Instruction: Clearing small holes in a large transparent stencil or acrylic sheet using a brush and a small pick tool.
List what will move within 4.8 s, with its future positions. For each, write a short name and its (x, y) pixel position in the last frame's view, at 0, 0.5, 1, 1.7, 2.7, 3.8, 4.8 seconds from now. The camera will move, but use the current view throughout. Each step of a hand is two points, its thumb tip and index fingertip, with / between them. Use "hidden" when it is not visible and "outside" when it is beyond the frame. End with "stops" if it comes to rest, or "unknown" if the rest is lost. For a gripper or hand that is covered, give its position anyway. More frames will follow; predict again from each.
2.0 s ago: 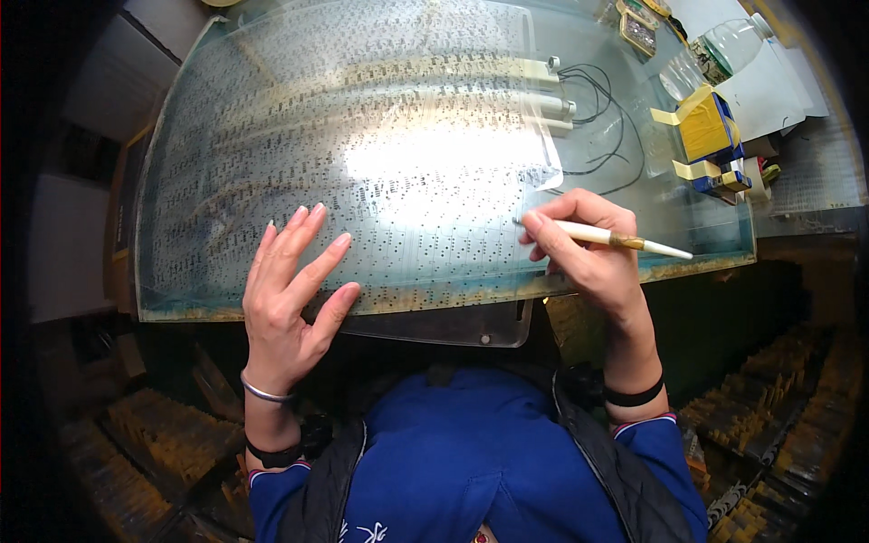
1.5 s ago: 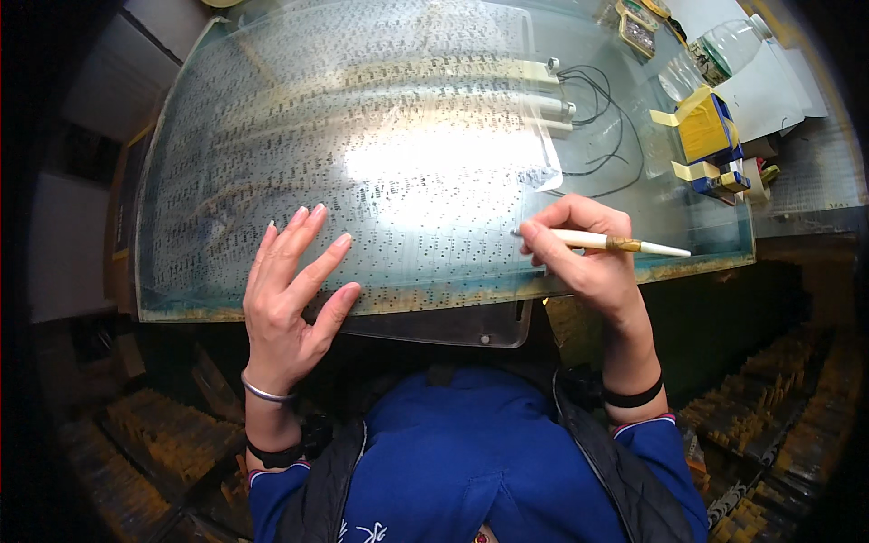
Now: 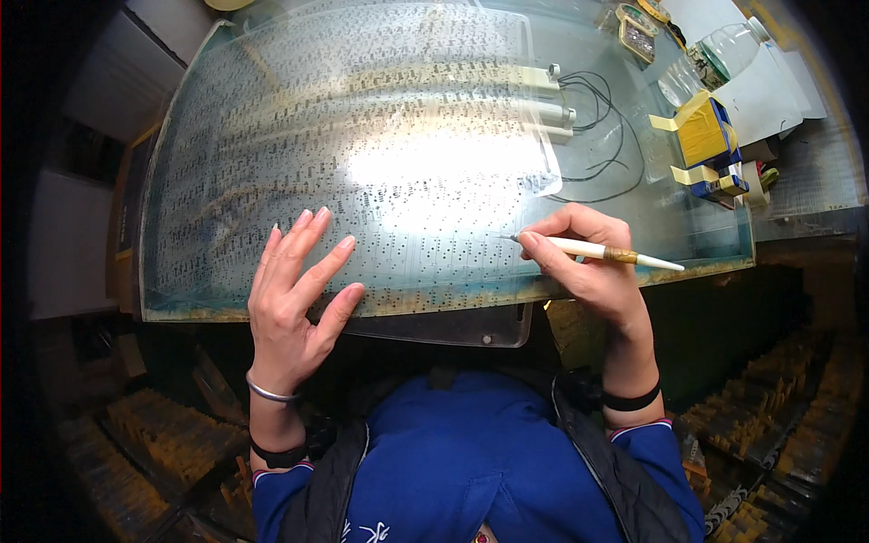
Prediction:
white pick knife with a tan band: (597, 251) (592, 220) (582, 221) (576, 231) (558, 216) (661, 255) (607, 237)
large transparent perforated sheet: hidden (359, 165) (357, 165) hidden (349, 169) (339, 177) (351, 169)
right hand: (524, 252)/(530, 254) (520, 206)/(520, 209) (511, 205)/(511, 208) (501, 227)/(502, 228) (485, 205)/(488, 204) (636, 207)/(587, 209) (545, 203)/(559, 198)

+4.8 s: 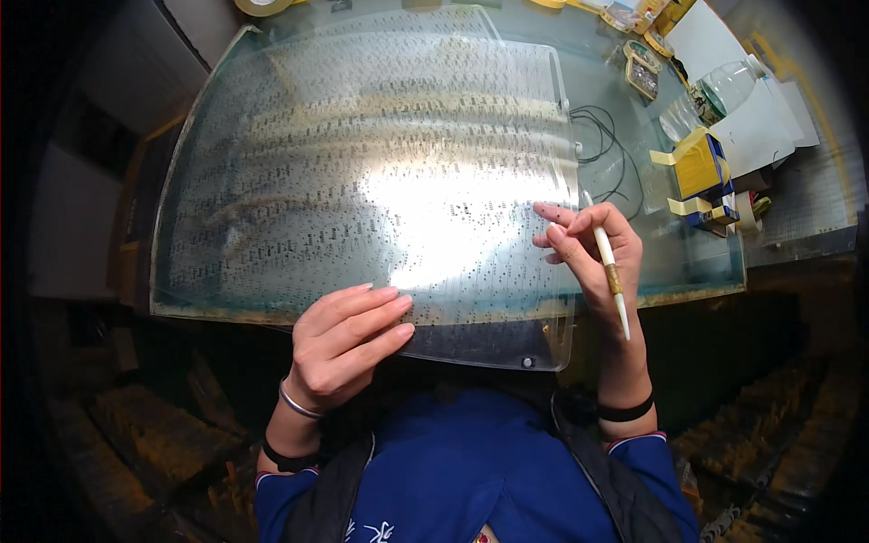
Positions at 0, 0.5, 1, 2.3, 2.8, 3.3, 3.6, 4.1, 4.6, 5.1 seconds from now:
white pick knife with a tan band: (608, 262) (613, 265) (613, 265) (591, 270) (595, 276) (596, 281) (586, 265) (572, 307) (555, 389) (651, 274)
right hand: (556, 230)/(568, 227) (558, 230)/(571, 226) (558, 230)/(571, 226) (532, 259)/(530, 257) (533, 273)/(529, 270) (534, 271)/(532, 266) (528, 257)/(525, 252) (515, 310)/(510, 303) (509, 378)/(485, 362) (636, 227)/(602, 211)

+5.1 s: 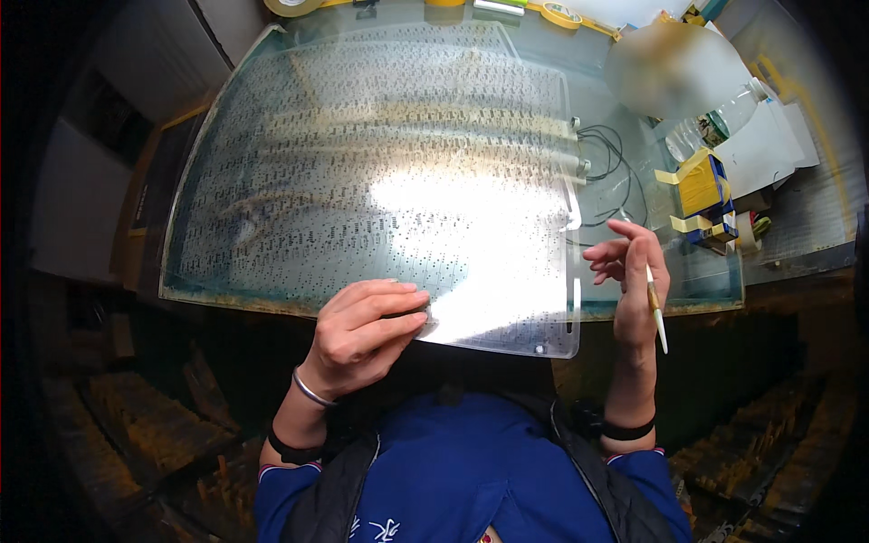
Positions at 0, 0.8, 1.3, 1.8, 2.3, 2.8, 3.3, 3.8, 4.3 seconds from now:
white pick knife with a tan band: (650, 282) (584, 301) (585, 302) (574, 281) (653, 276) (606, 261) (605, 275) (625, 281) (634, 286)
large transparent perforated sheet: (396, 197) (395, 195) (395, 195) (394, 193) (400, 194) (398, 183) (393, 159) (417, 146) (422, 120)
left hand: (414, 325)/(420, 317) (415, 325)/(422, 314) (416, 325)/(423, 314) (416, 325)/(423, 314) (401, 326)/(409, 324) (370, 364)/(367, 355) (225, 298)/(256, 317) (245, 301)/(273, 323) (222, 294)/(217, 265)
right hand: (638, 238)/(607, 223) (531, 287)/(523, 278) (533, 292)/(525, 286) (542, 256)/(536, 234) (631, 231)/(613, 235) (559, 236)/(559, 204) (573, 241)/(572, 204) (593, 242)/(594, 208) (604, 246)/(606, 212)

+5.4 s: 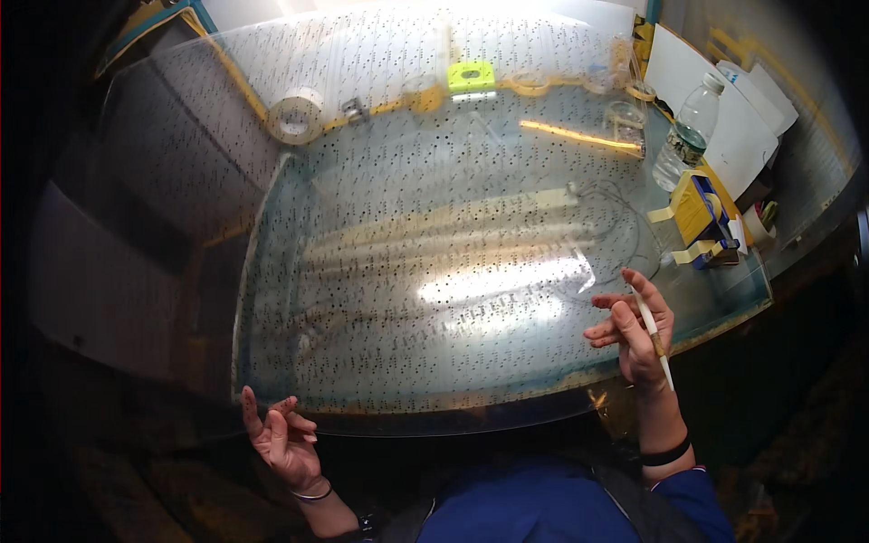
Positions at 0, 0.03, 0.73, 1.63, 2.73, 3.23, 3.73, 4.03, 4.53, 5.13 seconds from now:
white pick knife with a tan band: (653, 333) (654, 331) (653, 331) (642, 325) (649, 308) (676, 300) (594, 345) stops
large transparent perforated sheet: (377, 210) (378, 211) (375, 208) (412, 251) (386, 290) (385, 281) (400, 291) stops
left hand: (271, 413)/(246, 382) (270, 413)/(245, 382) (271, 414)/(245, 382) (291, 396)/(274, 370) (292, 386)/(279, 360) (295, 383)/(284, 357) (304, 384)/(290, 359) stops
right hand: (621, 305)/(620, 266) (621, 304)/(620, 266) (622, 305)/(619, 268) (608, 302)/(603, 270) (616, 284)/(615, 256) (659, 262)/(649, 237) (539, 347)/(533, 342) (533, 349)/(531, 344) (535, 359)/(532, 356) (533, 357)/(530, 354)

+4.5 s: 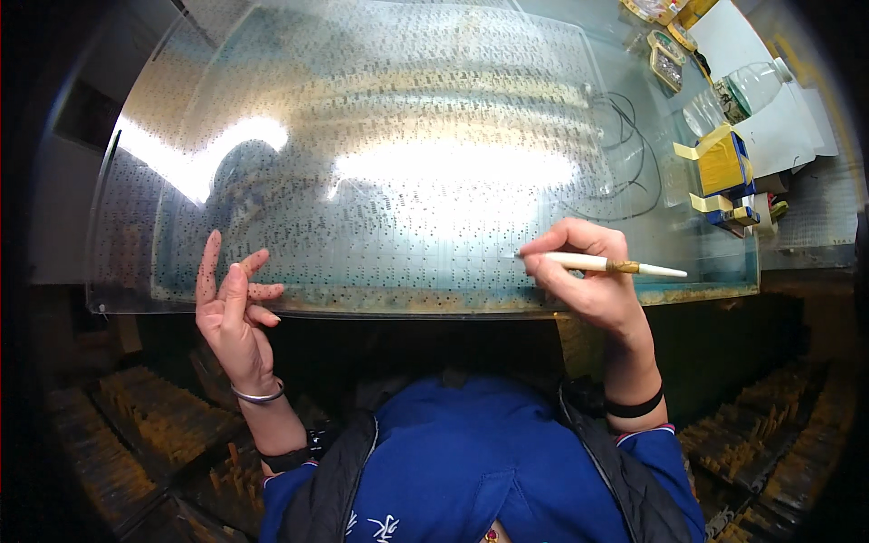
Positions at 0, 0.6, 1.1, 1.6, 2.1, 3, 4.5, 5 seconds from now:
white pick knife with a tan band: (602, 263) (601, 258) (599, 262) (609, 261) (686, 254) (593, 381) (617, 290) (617, 288)
large transparent perforated sheet: (367, 147) (369, 143) (369, 142) (369, 142) (380, 147) (393, 145) (365, 136) (369, 137)
left hand: (233, 266)/(219, 232) (233, 264)/(219, 230) (233, 264)/(218, 231) (233, 265)/(219, 232) (233, 265)/(221, 228) (244, 256)/(232, 227) (263, 267)/(242, 225) unknown
right hand: (531, 258)/(527, 254) (529, 255)/(525, 251) (530, 261)/(524, 259) (541, 279)/(537, 277) (652, 204)/(637, 193) (536, 410)/(510, 401) (579, 250)/(547, 218) (562, 250)/(534, 231)

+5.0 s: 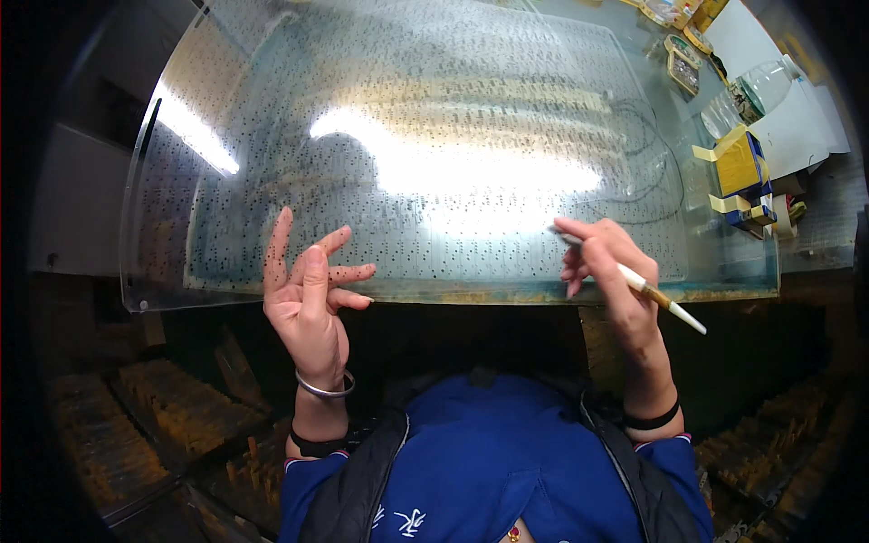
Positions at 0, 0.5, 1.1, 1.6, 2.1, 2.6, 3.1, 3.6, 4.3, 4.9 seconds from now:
white pick knife with a tan band: (638, 284) (599, 277) (598, 271) (597, 273) (594, 274) (598, 277) (599, 283) (616, 276) (576, 362) (565, 366)
large transparent perforated sheet: (404, 139) (406, 141) hidden hidden (409, 140) (407, 140) (404, 140) (403, 139) (401, 147) (465, 150)
right hand: (586, 246)/(560, 229) (540, 267)/(532, 257) (540, 259)/(534, 251) (542, 255)/(536, 248) (537, 262)/(531, 251) (536, 268)/(529, 258) (538, 282)/(530, 273) (552, 270)/(539, 259) (525, 385)/(492, 373) (503, 389)/(494, 379)

